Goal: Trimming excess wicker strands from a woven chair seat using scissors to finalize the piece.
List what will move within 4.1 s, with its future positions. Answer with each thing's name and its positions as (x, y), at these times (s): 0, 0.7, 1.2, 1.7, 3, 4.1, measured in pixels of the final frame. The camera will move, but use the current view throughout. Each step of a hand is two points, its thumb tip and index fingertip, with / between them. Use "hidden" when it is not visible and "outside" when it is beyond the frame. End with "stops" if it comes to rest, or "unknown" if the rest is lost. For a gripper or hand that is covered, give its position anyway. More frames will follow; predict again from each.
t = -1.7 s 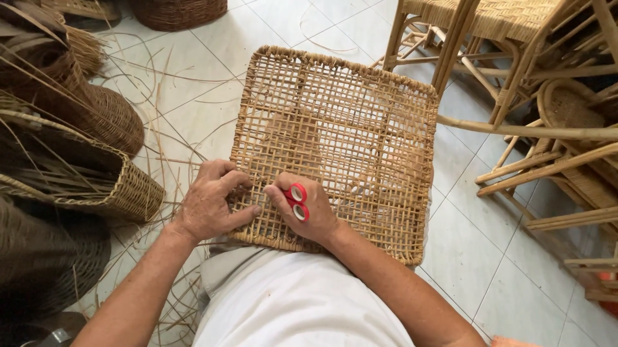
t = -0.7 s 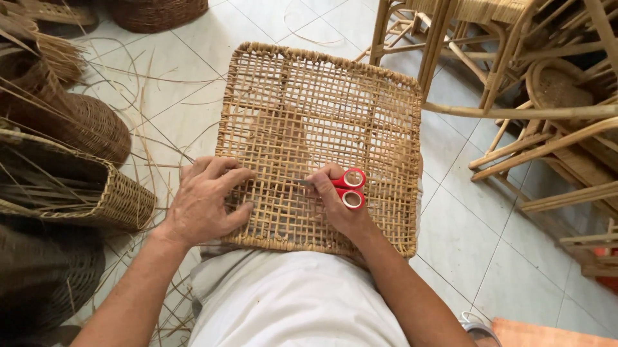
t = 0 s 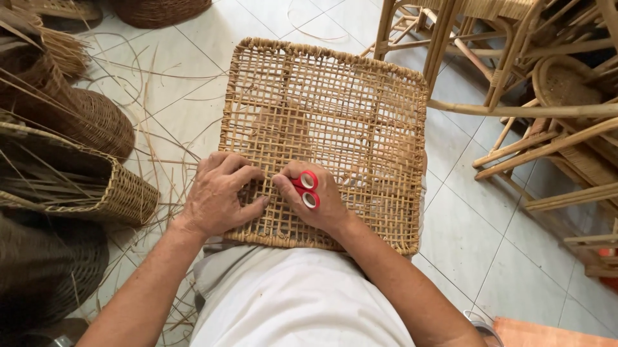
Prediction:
red-handled scissors: (301, 187) (422, 209) (459, 225) (440, 220) (428, 219) (425, 215)
square woven wicker chair seat: (326, 145) (315, 149) stops
left hand: (269, 200)/(260, 179) (286, 210)/(292, 185) (367, 247)/(357, 205) (388, 240)/(370, 204) (359, 231)/(346, 198) (346, 225)/(338, 194)
right hand: (276, 179)/(281, 187) (403, 196)/(394, 202) (454, 205)/(428, 213) (437, 201)/(410, 210) (418, 198)/(400, 210) (413, 195)/(397, 207)

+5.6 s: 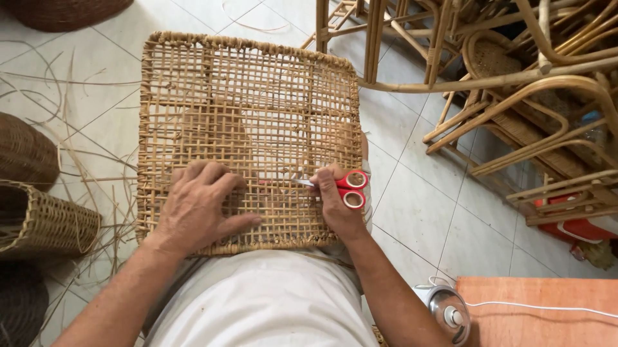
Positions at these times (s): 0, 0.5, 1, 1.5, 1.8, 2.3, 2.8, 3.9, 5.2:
red-handled scissors: (339, 187) (300, 193) (302, 192) (301, 193) (313, 185) (275, 191) (280, 194) (256, 193) (230, 186)
left hand: (260, 218)/(243, 186) (255, 212)/(240, 190) (253, 211)/(244, 190) (253, 211)/(246, 191) (242, 212)/(224, 183) (238, 208)/(226, 185) (237, 208)/(224, 189) (220, 205)/(215, 187) (195, 199)/(184, 179)
right hand: (319, 170)/(310, 184) (271, 179)/(278, 196) (270, 180)/(275, 196) (275, 180)/(277, 194) (288, 169)/(282, 184) (244, 179)/(253, 195) (249, 181)/(256, 198) (224, 184)/(234, 197) (200, 180)/(210, 190)

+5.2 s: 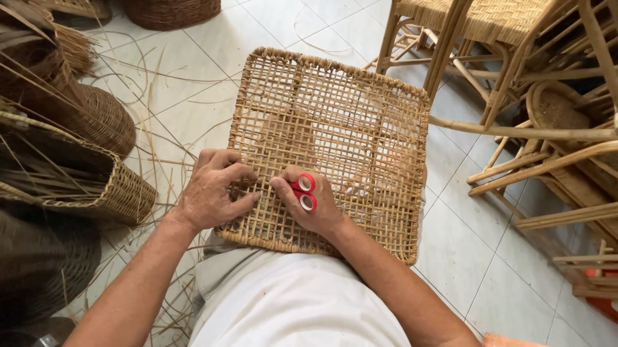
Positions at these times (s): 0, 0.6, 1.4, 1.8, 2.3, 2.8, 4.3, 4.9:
red-handled scissors: (298, 191) (307, 184) (281, 188) (362, 212) (446, 255) (445, 238) (437, 230) (435, 229)
square woven wicker chair seat: (326, 155) (328, 155) (326, 154) (329, 158) (322, 156) (318, 163) (315, 158) (310, 160)
left hand: (260, 197)/(254, 177) (255, 197)/(238, 171) (252, 195)/(238, 176) (262, 196)/(263, 178) (323, 231)/(323, 200) (357, 224)/(353, 209) (386, 222)/(378, 206) (383, 223)/(381, 208)
right hand: (274, 180)/(279, 190) (281, 174)/(281, 185) (256, 181)/(259, 187) (336, 202)/(335, 208) (432, 235)/(417, 237) (439, 219)/(417, 222) (429, 205)/(412, 217) (428, 203)/(410, 218)

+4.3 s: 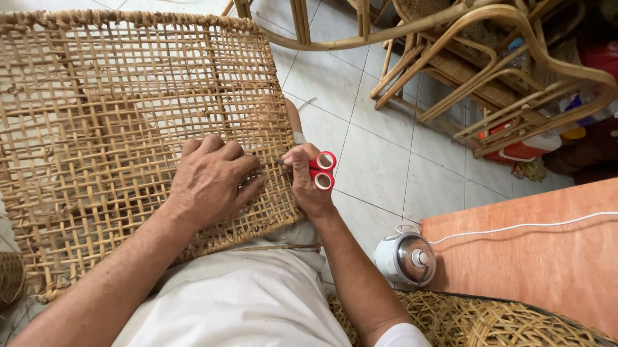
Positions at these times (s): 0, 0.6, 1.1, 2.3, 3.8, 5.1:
red-handled scissors: (314, 170) (314, 169) (308, 164) (274, 164) (245, 170) (252, 166)
square woven wicker chair seat: (150, 140) (147, 143) (156, 145) (156, 135) (169, 134) (171, 135)
left hand: (262, 180)/(253, 166) (261, 182)/(258, 167) (259, 193)/(239, 175) (215, 193)/(202, 177) (197, 197)/(181, 179) (169, 205)/(141, 184)
right hand: (297, 147)/(289, 165) (298, 146)/(289, 167) (291, 145)/(283, 167) (244, 150)/(243, 168) (212, 161)/(213, 175) (226, 151)/(219, 174)

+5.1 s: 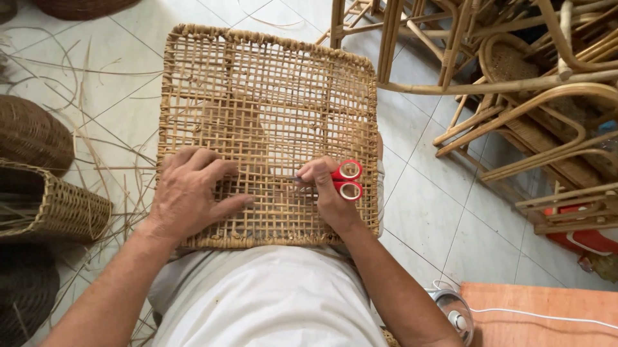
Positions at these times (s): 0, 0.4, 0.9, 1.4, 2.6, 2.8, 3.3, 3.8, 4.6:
red-handled scissors: (334, 179) (297, 178) (295, 180) (297, 173) (294, 165) (279, 166) (266, 171) (260, 172) (239, 163)
square woven wicker chair seat: (269, 138) (272, 136) (272, 137) (277, 136) stops
left hand: (253, 198)/(235, 174) (248, 192)/(235, 172) (250, 190)/(236, 175) (235, 190)/(216, 170) (231, 188)/(212, 164) (220, 188)/(197, 164) (217, 185)/(211, 166) (221, 183)/(209, 169) (207, 178)/(187, 162)
right hand: (315, 162)/(302, 180) (270, 165)/(267, 178) (267, 167)/(267, 179) (269, 161)/(264, 172) (269, 150)/(260, 168) (250, 154)/(244, 168) (238, 159)/(236, 169) (230, 161)/(233, 173) (208, 155)/(211, 166)

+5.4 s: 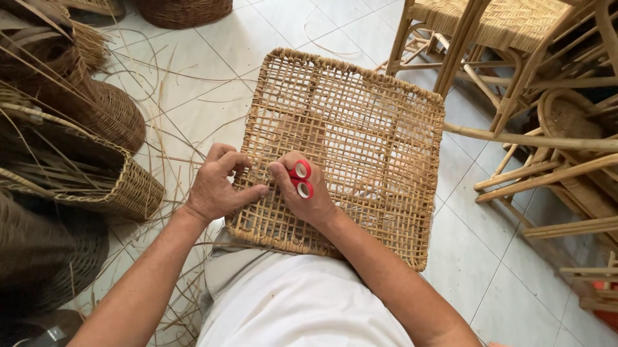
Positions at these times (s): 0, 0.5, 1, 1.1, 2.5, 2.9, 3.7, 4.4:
red-handled scissors: (296, 178) (292, 179) (378, 214) (388, 216) (440, 224) (436, 224) (455, 229) (407, 210)
square woven wicker chair seat: (340, 158) (336, 157) (341, 165) (338, 166) (318, 166) (318, 165) (329, 165) (322, 162)
left hand: (269, 187)/(250, 167) (267, 190)/(251, 171) (275, 192)/(273, 178) (280, 194)/(281, 181) (381, 217)/(372, 203) (379, 217)/(371, 203) (364, 219)/(358, 194) (357, 213)/(350, 193)
right hand: (274, 164)/(275, 175) (268, 167)/(271, 180) (360, 196)/(354, 204) (370, 199)/(362, 206) (431, 204)/(413, 215) (428, 202)/(411, 215) (451, 208)/(428, 219) (390, 193)/(383, 204)

